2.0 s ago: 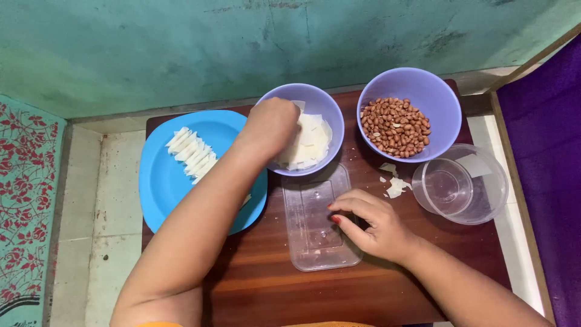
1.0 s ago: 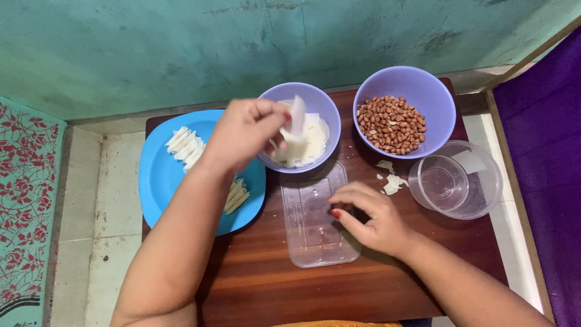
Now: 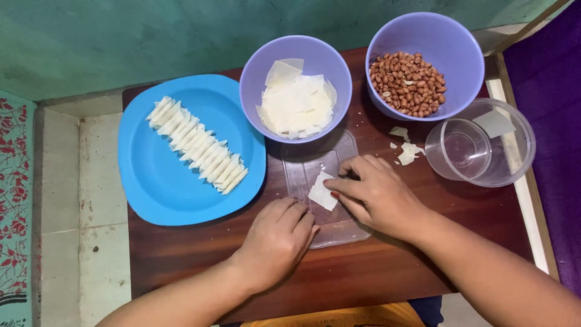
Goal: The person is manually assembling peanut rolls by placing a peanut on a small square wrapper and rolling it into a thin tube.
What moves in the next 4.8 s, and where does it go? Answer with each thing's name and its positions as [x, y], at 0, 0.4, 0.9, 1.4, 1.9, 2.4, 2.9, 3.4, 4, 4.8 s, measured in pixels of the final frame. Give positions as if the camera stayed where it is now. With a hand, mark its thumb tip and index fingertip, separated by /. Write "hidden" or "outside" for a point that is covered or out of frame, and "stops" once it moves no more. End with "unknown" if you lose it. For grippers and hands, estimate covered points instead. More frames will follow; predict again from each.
small square white wrapper: [323, 191] [325, 189] [326, 185] [330, 186] [330, 186] [335, 186] [336, 186] [337, 186] [331, 190] [328, 186]
left hand: [317, 224]/[308, 220] [326, 228]/[323, 209] [326, 228]/[324, 207] [322, 227]/[313, 211] [324, 230]/[309, 218] [332, 234]/[327, 206] [329, 232]/[330, 204] [330, 231]/[331, 203] [312, 212]/[318, 194] [326, 210]/[327, 200]
right hand: [336, 194]/[327, 183] [343, 187]/[333, 182] [347, 184]/[334, 179] [361, 173]/[346, 165] [370, 181]/[361, 171] [466, 80]/[453, 72] [387, 83]/[381, 78] [373, 78]/[385, 79] [384, 124]/[382, 120] [331, 201]/[333, 199]

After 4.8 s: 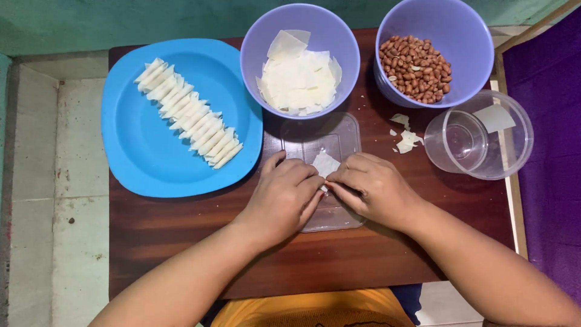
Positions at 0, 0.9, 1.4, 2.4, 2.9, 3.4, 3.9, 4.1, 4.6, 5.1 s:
left hand: [321, 192]/[322, 181] [323, 189]/[323, 181] [323, 185]/[322, 181] [323, 183]/[323, 177] [324, 185]/[322, 179] [322, 181]/[322, 177] [326, 183]/[324, 180] [327, 185]/[323, 180] [327, 179]/[322, 174] [326, 176]/[324, 170]
right hand: [328, 183]/[330, 181] [331, 185]/[331, 184] [335, 184]/[331, 181] [332, 184]/[329, 178] [333, 181]/[331, 179] [332, 179]/[333, 178] [335, 177]/[332, 178] [343, 173]/[339, 170] [343, 175]/[338, 171] [336, 178]/[336, 172]

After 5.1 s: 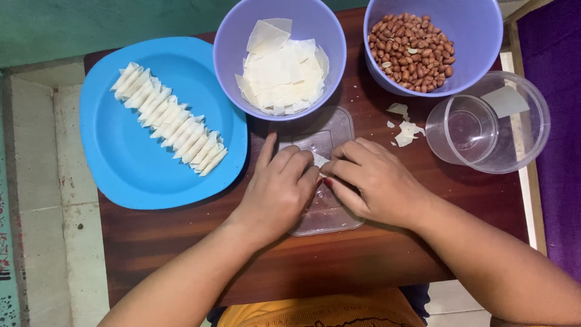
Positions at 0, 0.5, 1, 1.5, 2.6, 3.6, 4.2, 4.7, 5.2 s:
small square white wrapper: [320, 163] [318, 161] [320, 167] [321, 167] [321, 172] [321, 169] [321, 167] [329, 167] [331, 184]
left hand: [318, 177]/[316, 170] [319, 177]/[315, 173] [318, 178]/[316, 169] [318, 177]/[315, 168] [318, 186]/[315, 178] [319, 176]/[315, 173] [318, 175]/[317, 173] [319, 171]/[317, 168] [323, 187]/[327, 185]
right hand: [328, 180]/[328, 172] [329, 177]/[327, 172] [343, 171]/[325, 169] [342, 172]/[329, 168] [341, 177]/[325, 169] [328, 179]/[330, 171] [329, 172]/[330, 170] [343, 168]/[327, 160] [331, 194]/[318, 169]

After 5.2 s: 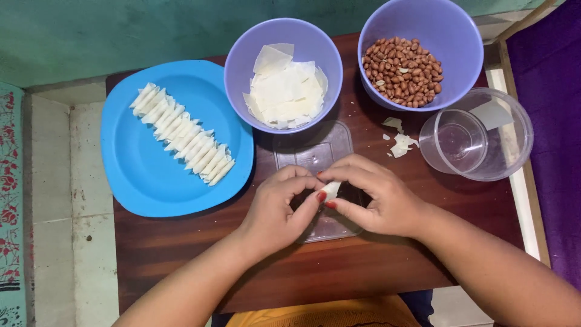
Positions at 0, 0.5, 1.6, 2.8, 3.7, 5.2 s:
small square white wrapper: [330, 190] [332, 199] [333, 194] [175, 115] [143, 92] [141, 89]
left hand: [323, 193]/[327, 191] [324, 202]/[327, 209] [323, 201]/[326, 195] [163, 128]/[166, 125] [151, 110]/[157, 111] [142, 108]/[152, 108]
right hand: [330, 200]/[318, 176] [327, 207]/[324, 201] [328, 207]/[325, 182] [335, 198]/[329, 190] [331, 198]/[324, 195] [333, 190]/[328, 188]

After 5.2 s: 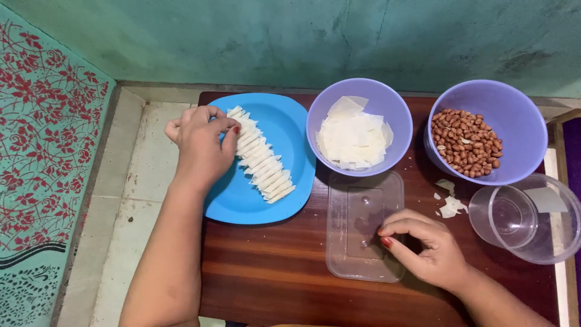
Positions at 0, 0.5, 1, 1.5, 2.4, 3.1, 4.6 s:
left hand: [231, 128]/[239, 129] [232, 128]/[237, 125] [235, 125]/[237, 124] [232, 126]/[237, 127] [241, 132]/[238, 112] [274, 149]/[259, 113] [340, 124]/[352, 119]

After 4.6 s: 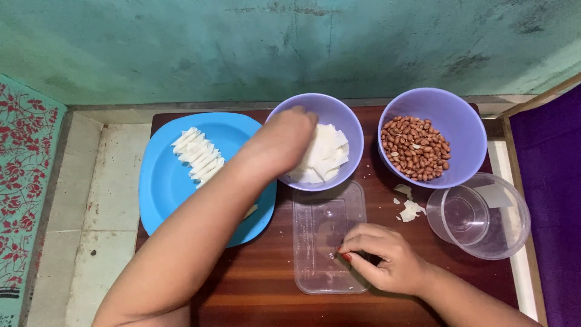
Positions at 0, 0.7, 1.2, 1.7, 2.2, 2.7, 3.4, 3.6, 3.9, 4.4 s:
small square white wrapper: hidden hidden [331, 132] [331, 132] [322, 129] [315, 127] [315, 161] [314, 166] [312, 166] [316, 153]
left hand: [296, 137]/[308, 132] [299, 163]/[312, 149] [278, 162]/[280, 157] [330, 274]/[331, 276] [330, 283]/[332, 283] [334, 286]/[336, 285] [331, 287]/[335, 284] [321, 273]/[330, 270] [283, 200]/[282, 182] [301, 151]/[301, 147]
right hand: [346, 252]/[340, 252] [348, 251]/[341, 250] [348, 252]/[341, 251] [375, 215]/[369, 207] [314, 147]/[319, 120] [314, 139]/[316, 136] [320, 143]/[315, 139] [318, 148]/[314, 141] [320, 146]/[318, 138] [325, 138]/[319, 128]

